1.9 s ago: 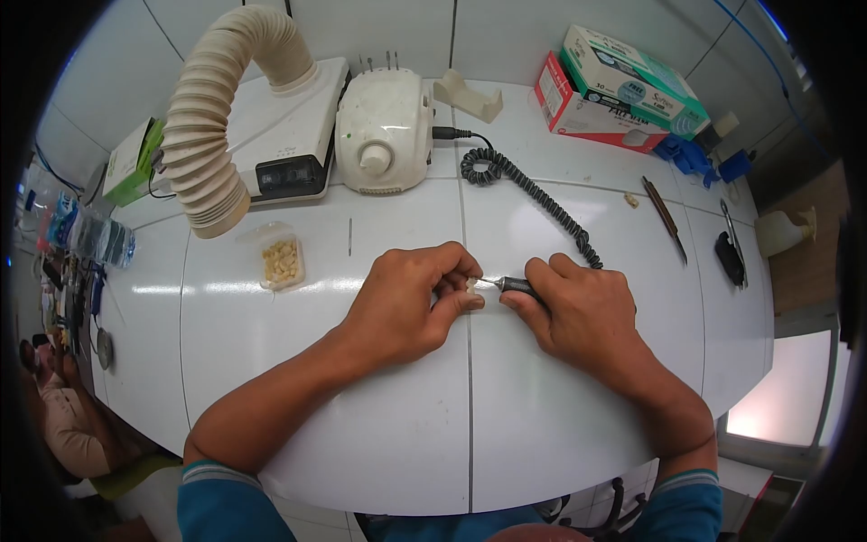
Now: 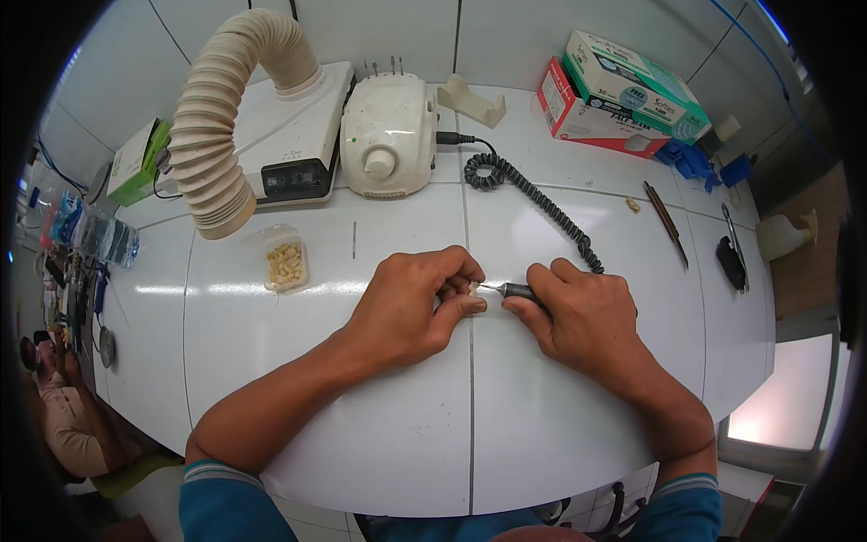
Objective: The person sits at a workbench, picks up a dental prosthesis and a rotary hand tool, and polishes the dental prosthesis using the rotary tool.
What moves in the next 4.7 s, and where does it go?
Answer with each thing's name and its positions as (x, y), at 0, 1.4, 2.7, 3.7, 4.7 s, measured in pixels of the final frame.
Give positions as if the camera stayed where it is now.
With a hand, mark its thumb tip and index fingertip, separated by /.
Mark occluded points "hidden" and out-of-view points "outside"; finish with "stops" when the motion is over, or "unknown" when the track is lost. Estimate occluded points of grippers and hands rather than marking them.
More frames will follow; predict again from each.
small ivory dental prosthesis: (474, 287) (475, 288) (458, 253) (466, 259) (463, 246)
black corded rotary handpiece: hidden (545, 294) (555, 274) (560, 269) (560, 269)
left hand: (477, 304)/(472, 284) (477, 304)/(471, 284) (467, 271)/(461, 243) (476, 276)/(470, 249) (475, 267)/(465, 242)

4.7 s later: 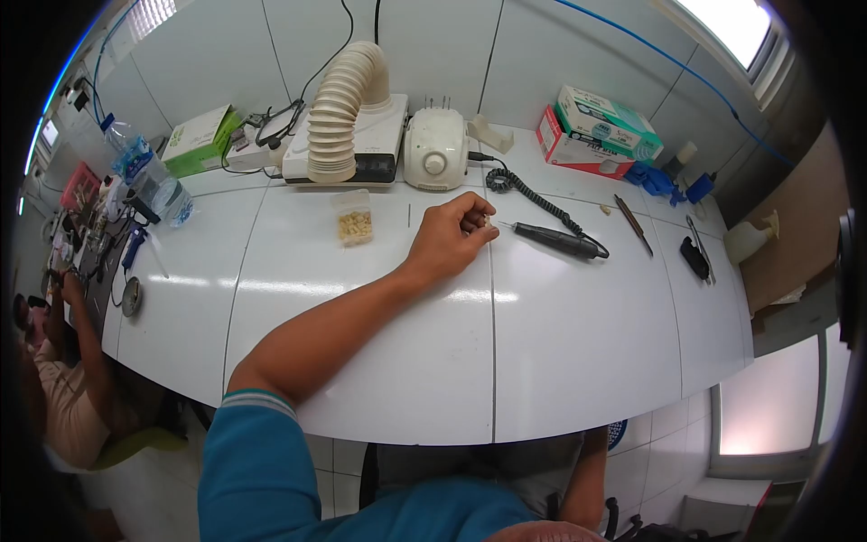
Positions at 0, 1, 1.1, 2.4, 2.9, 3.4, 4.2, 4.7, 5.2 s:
small ivory dental prosthesis: (488, 220) (485, 224) (486, 225) (491, 243) stops
black corded rotary handpiece: (553, 240) (553, 240) (551, 238) (545, 255) stops
left hand: (496, 233)/(489, 218) (492, 235)/(486, 219) (492, 235)/(485, 220) (496, 252)/(493, 236) stops

